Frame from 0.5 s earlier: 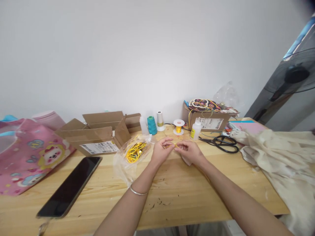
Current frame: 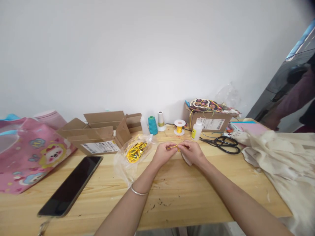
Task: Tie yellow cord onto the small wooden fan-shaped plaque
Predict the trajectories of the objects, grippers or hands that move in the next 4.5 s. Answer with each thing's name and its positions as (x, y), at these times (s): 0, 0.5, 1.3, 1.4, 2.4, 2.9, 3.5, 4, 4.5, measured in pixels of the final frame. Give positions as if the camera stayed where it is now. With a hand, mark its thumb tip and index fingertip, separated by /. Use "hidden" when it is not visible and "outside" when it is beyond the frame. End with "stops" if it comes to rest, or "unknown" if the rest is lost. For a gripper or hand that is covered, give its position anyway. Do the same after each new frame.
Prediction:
wooden fan-shaped plaque: (187, 159) (187, 159) (185, 155) (185, 155) (187, 159) (184, 156) (186, 156) (184, 167) (181, 166)

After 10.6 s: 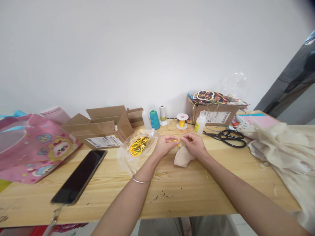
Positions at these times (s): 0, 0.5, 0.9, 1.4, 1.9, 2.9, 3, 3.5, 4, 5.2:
left hand: (180, 142)/(178, 140) (178, 140)/(177, 139) (179, 141)/(178, 140) (180, 142)/(180, 142) (178, 140)/(178, 141) (178, 141)/(179, 142) (178, 141)/(179, 142) (181, 143)/(180, 141) (180, 141)/(180, 140) (178, 140)/(177, 134)

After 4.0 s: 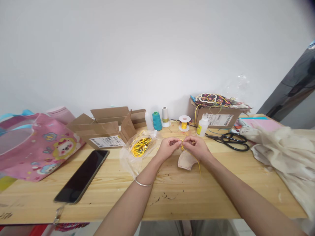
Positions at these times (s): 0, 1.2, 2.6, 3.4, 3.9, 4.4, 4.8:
length of yellow cord: (183, 143) (181, 142) (181, 142) (185, 135) (181, 143) stops
left hand: (182, 143)/(183, 142) (181, 142)/(180, 135) (180, 143)/(180, 137) (179, 141)/(178, 136) (180, 142)/(180, 137) (181, 142)/(180, 137) (182, 145)/(181, 142)
right hand: (184, 143)/(183, 144) (183, 143)/(180, 141) (182, 144)/(181, 143) (199, 131)/(199, 137) (181, 144)/(183, 143) stops

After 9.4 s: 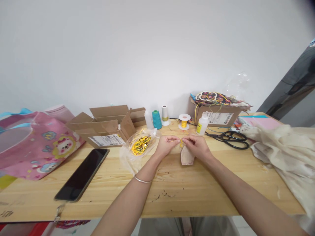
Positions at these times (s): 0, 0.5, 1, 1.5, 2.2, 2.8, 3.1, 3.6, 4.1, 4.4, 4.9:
right hand: (183, 140)/(181, 141) (184, 139)/(181, 140) (184, 139)/(183, 140) (184, 139)/(182, 141) (183, 139)/(182, 141) (183, 140)/(182, 142) (183, 140)/(182, 142) (184, 138)/(183, 141) (189, 135)/(188, 139) (190, 137)/(185, 135) (192, 136)/(185, 133)

